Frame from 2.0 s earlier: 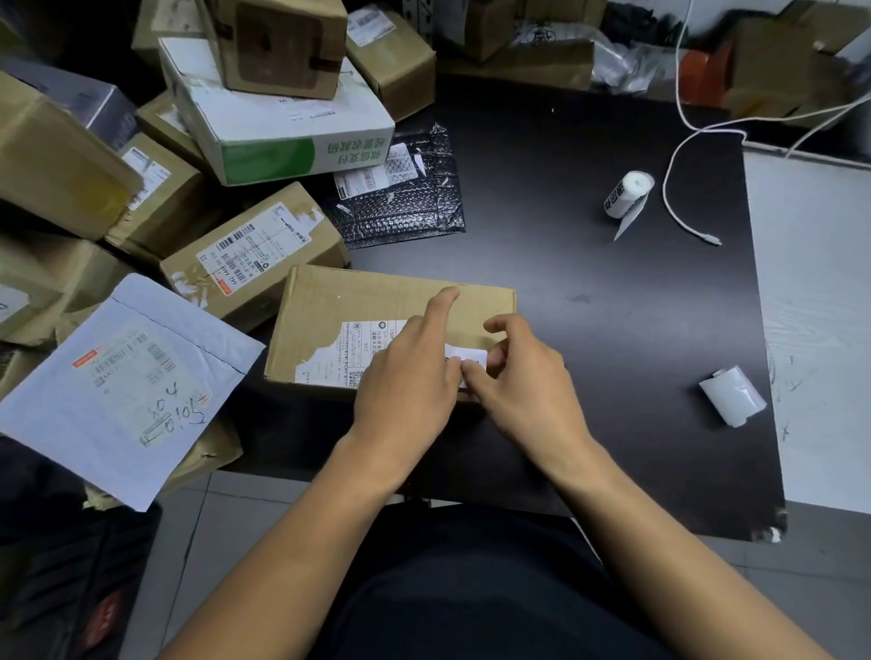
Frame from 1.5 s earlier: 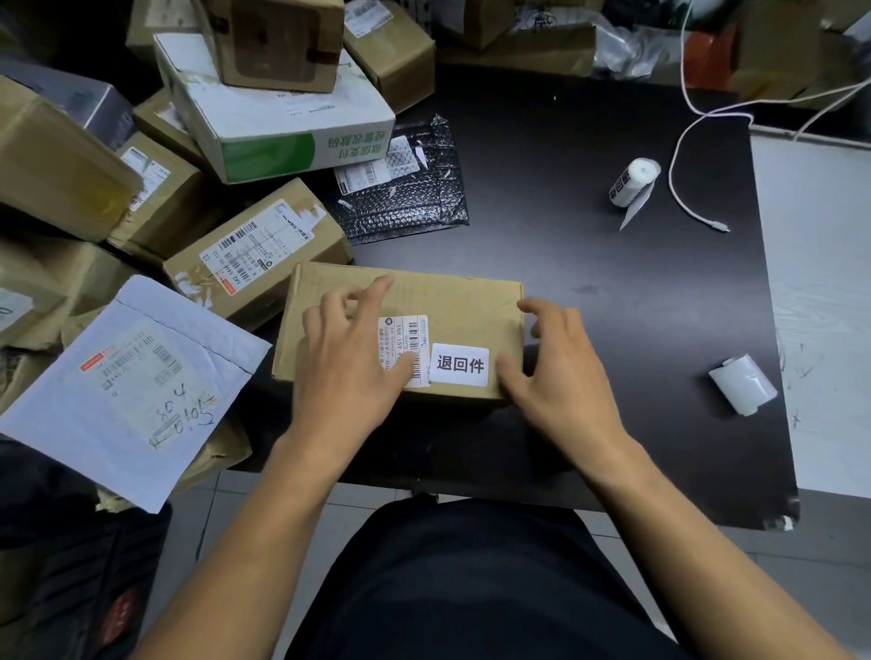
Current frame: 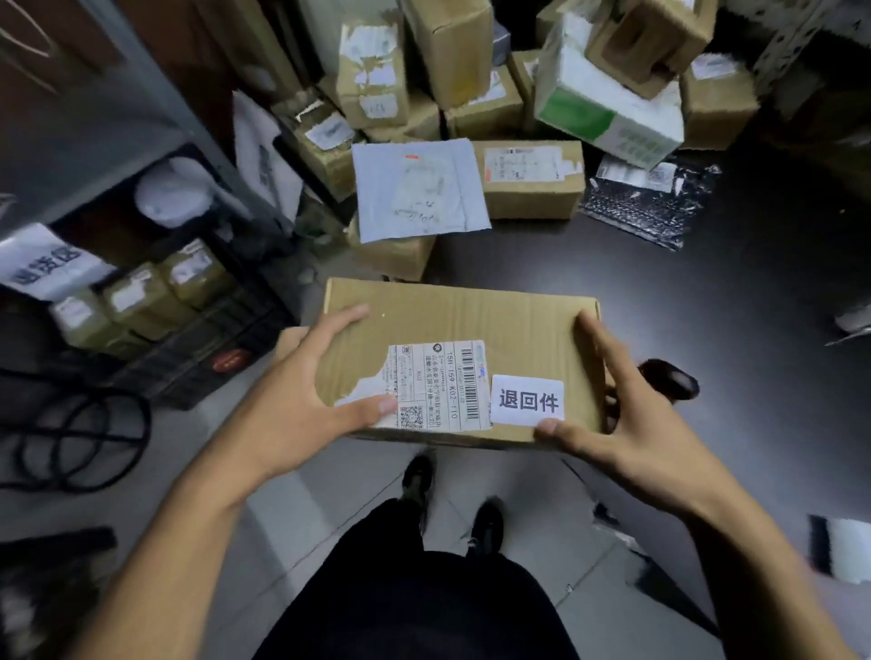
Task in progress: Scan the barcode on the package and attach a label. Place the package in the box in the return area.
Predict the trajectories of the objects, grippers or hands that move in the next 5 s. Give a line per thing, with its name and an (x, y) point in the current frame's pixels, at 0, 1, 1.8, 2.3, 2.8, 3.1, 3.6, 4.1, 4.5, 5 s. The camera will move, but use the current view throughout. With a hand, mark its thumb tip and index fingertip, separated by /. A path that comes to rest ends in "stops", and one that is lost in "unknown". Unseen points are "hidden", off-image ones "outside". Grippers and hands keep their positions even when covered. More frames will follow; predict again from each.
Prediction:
wide cardboard box with torn shipping label: (460, 362) outside (19, 294) (105, 313) (131, 338) (146, 343) (145, 343) stops
white return sticker: (528, 400) (14, 383) (59, 288) (133, 307) (154, 333) (167, 338) (165, 336) (154, 332) stops
left hand: (392, 410)/(375, 303) outside outside (81, 330)/(60, 316) (115, 354)/(88, 341) (124, 354)/(105, 343) (124, 352)/(107, 342) (114, 336)/(98, 326) (38, 292)/(23, 279) (1, 241)/(8, 218)
right hand: (538, 431)/(582, 308) outside (36, 290)/(35, 244) (116, 307)/(117, 271) (134, 330)/(140, 302) (158, 336)/(159, 309) (161, 335)/(155, 306) (152, 330)/(153, 309) (62, 283)/(70, 263) (15, 247)/(44, 214)

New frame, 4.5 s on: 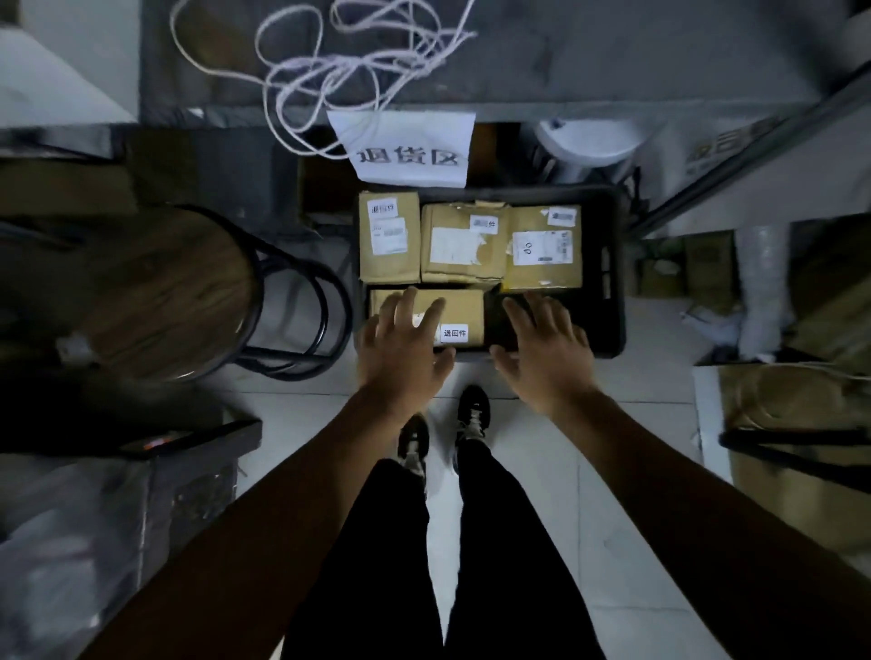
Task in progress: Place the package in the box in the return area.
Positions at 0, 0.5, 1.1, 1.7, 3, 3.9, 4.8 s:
left hand: (452, 342)/(436, 287) (750, 659)/(766, 542) outside outside outside outside outside
right hand: (493, 349)/(511, 302) outside unknown

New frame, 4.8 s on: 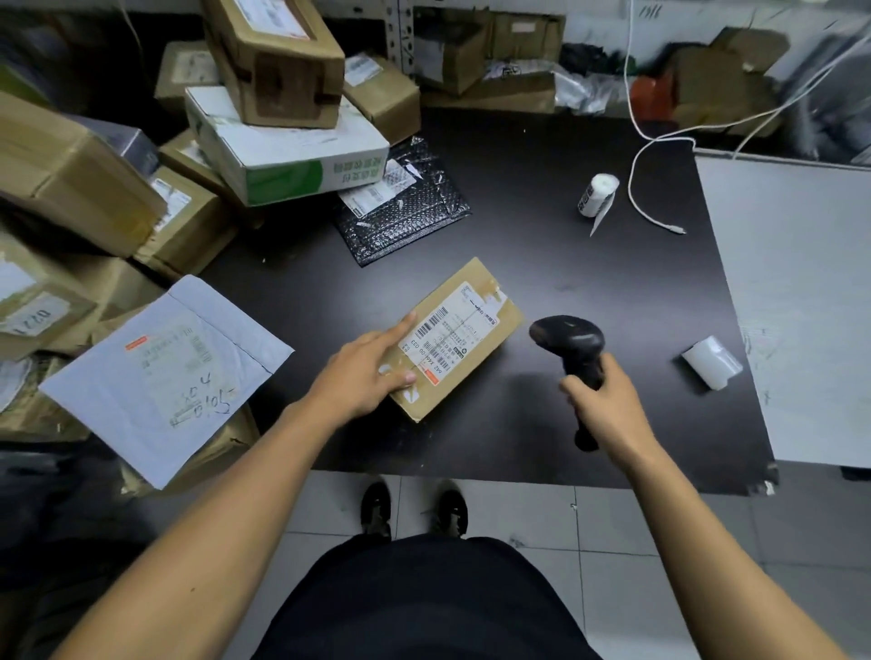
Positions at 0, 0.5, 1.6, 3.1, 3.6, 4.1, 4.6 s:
narrow taped cardboard box: (449, 337) (448, 339) (444, 345) (465, 346) stops
black handheld barcode scanner: (577, 362) (529, 350) (554, 377) (570, 373) stops
curled white strip of labels: (712, 362) (712, 362) (712, 362) (720, 379) (718, 390) (706, 394) (727, 406)
left hand: (414, 371)/(410, 305) (415, 372)/(413, 310) (419, 383)/(397, 323) (710, 367)/(688, 330) (691, 384)/(702, 339) (693, 386)/(681, 335) (711, 419)/(726, 337)
right hand: (560, 379)/(566, 369) (528, 386)/(536, 376) (540, 395)/(586, 353) (710, 395)/(719, 370) (719, 406)/(736, 376) (722, 393)/(731, 380) (721, 387)/(732, 365)

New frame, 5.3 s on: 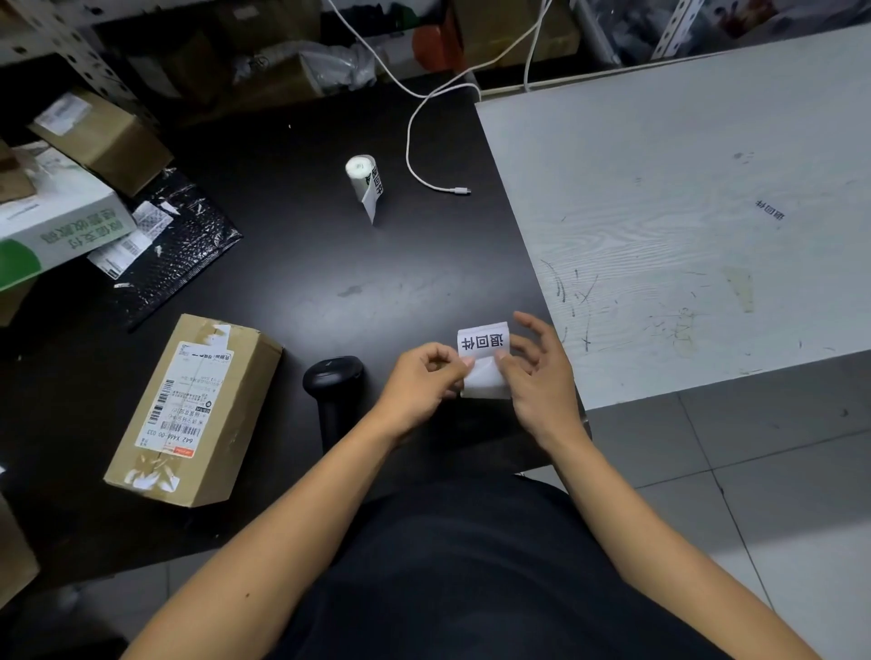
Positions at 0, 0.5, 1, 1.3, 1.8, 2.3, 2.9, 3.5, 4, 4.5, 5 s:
curled white strip of labels: (483, 362) (481, 348) (473, 382) (473, 394) (479, 391) (479, 400) (475, 377) (476, 357) (441, 337) (426, 338) (426, 338)
white return sticker: (483, 340) (481, 340) (462, 353) hidden hidden hidden (480, 358) (517, 338) (527, 369) (343, 401) (177, 479)
left hand: (470, 362)/(462, 366) (472, 371)/(472, 330) (473, 378)/(458, 303) (471, 374)/(465, 291) (474, 369)/(465, 285) (463, 379)/(476, 292) (461, 373)/(454, 282) (453, 373)/(438, 288) (436, 346)/(420, 280) (311, 392)/(273, 333) (164, 475)/(106, 429)
right hand: (497, 352)/(511, 317) (498, 355)/(494, 326) (464, 371)/(465, 333) (470, 356)/(460, 324) (471, 362)/(462, 328) (467, 371)/(457, 330) (492, 353)/(489, 315) (529, 322)/(538, 296) (515, 351)/(526, 309) (361, 377)/(373, 333) (188, 462)/(179, 429)

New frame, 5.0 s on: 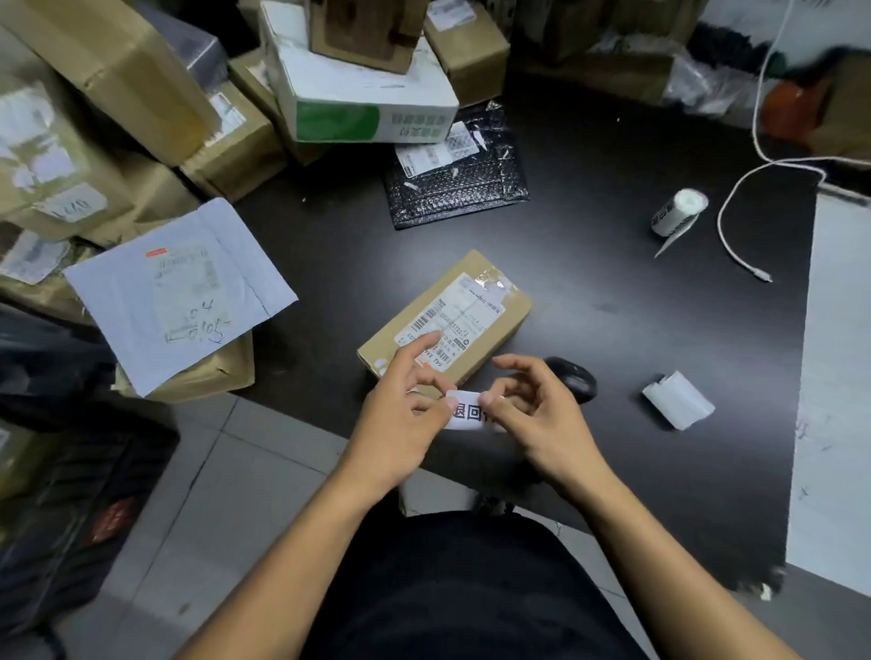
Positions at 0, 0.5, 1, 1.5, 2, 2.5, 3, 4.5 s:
narrow taped cardboard box: (446, 324) (446, 324) (446, 324) (452, 334) (448, 360) (343, 510) outside outside
white return sticker: (470, 410) (426, 388) (417, 380) (411, 382) (428, 426) (368, 606) outside outside
left hand: (454, 397)/(445, 335) (409, 374)/(409, 311) (415, 361)/(434, 301) (414, 350)/(425, 284) (419, 413)/(428, 332) (357, 597)/(298, 515) outside outside
right hand: (480, 399)/(489, 368) (430, 389)/(445, 362) (419, 371)/(445, 351) (430, 372)/(491, 333) (420, 431)/(478, 352) (377, 616)/(340, 533) outside outside

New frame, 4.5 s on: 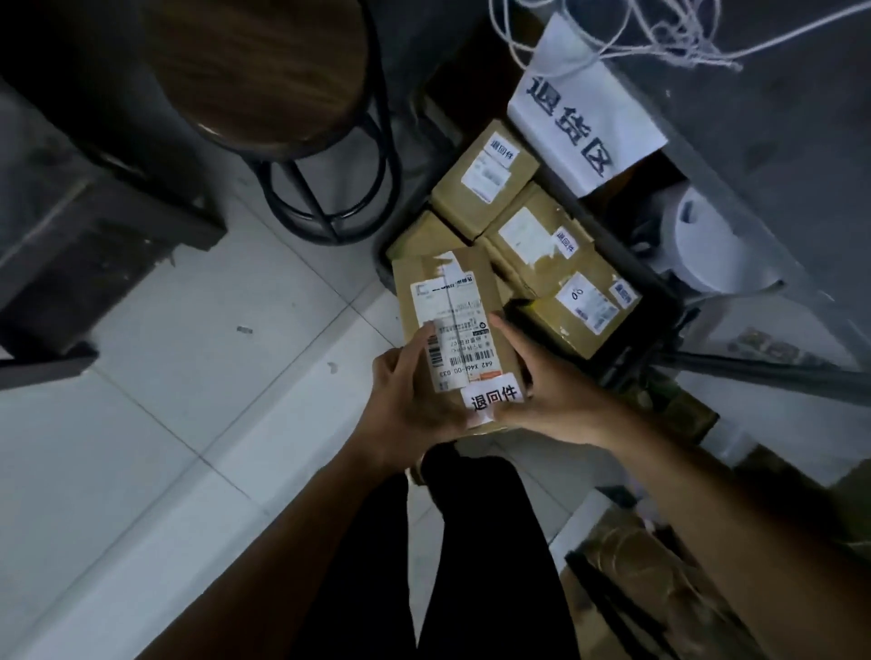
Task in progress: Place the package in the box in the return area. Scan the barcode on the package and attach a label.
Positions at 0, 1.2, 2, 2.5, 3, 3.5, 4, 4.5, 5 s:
narrow taped cardboard box: (457, 337) (436, 265) (439, 263) (439, 263) hidden hidden hidden hidden hidden
white return sticker: (493, 397) (480, 283) hidden hidden hidden hidden hidden hidden hidden
left hand: (480, 419)/(432, 321) (489, 290)/(427, 267) (618, 365)/(613, 294) outside outside outside outside outside unknown
right hand: (488, 413)/(487, 314) (483, 299)/(448, 238) (653, 385)/(697, 333) outside outside outside outside outside unknown

